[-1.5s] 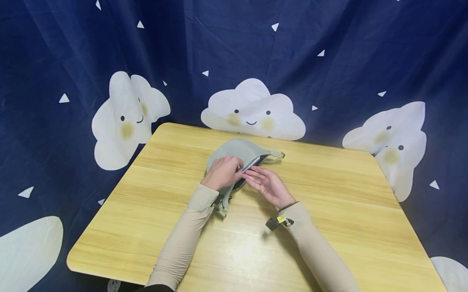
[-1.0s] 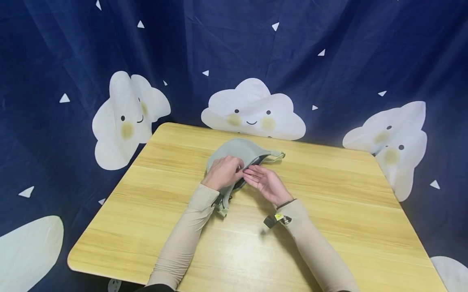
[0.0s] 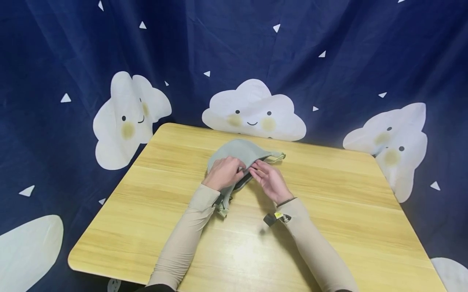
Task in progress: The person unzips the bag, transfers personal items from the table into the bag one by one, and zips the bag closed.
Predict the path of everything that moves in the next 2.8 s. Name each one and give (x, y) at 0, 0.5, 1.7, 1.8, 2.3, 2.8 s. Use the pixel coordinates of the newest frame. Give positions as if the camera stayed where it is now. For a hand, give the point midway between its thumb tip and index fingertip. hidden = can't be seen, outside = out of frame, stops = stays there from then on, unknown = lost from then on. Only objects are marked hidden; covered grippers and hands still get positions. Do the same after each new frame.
gray-green zippered bag: (240, 152) (239, 152) (235, 164) stops
left hand: (241, 172) (242, 171) (206, 181) (203, 184) (207, 189) (212, 184)
right hand: (256, 163) (256, 162) (283, 150) (280, 149) (268, 148) (271, 155)

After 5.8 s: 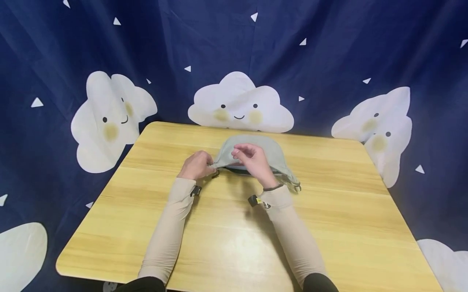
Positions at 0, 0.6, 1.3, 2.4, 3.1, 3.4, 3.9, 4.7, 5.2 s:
gray-green zippered bag: (260, 148) (252, 153) stops
right hand: (232, 150) (218, 175) (215, 176) (221, 176) (224, 176) (228, 175) (229, 175) (232, 175) (234, 175)

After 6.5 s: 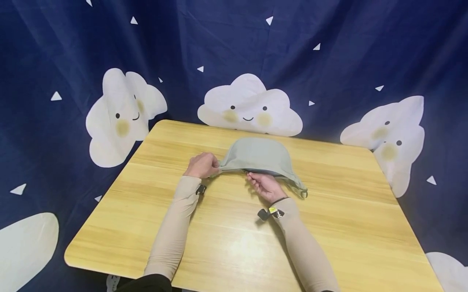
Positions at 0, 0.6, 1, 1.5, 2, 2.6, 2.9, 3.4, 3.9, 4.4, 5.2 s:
right hand: (248, 176) (249, 176) (250, 176) (250, 176) (252, 176) (255, 177) (256, 176) (257, 176) (259, 177) (260, 178) (263, 178)

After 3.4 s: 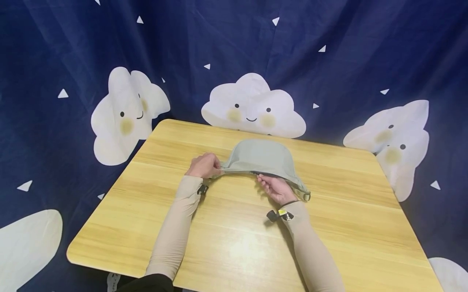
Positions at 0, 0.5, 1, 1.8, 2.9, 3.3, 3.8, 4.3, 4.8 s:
right hand: (259, 177) (261, 177) (262, 178) (265, 179) (267, 180) (267, 180) (271, 181) stops

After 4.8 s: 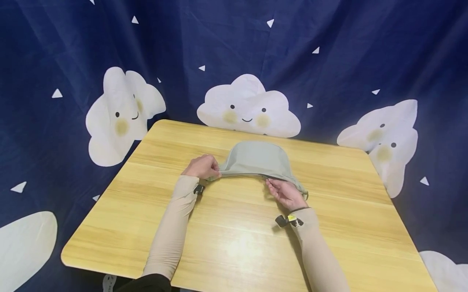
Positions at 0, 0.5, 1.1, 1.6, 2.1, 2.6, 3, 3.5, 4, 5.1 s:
right hand: (268, 181) (270, 182) (271, 182) (273, 183) (272, 183) (273, 184) (278, 184) (281, 185) (282, 185) (286, 186)

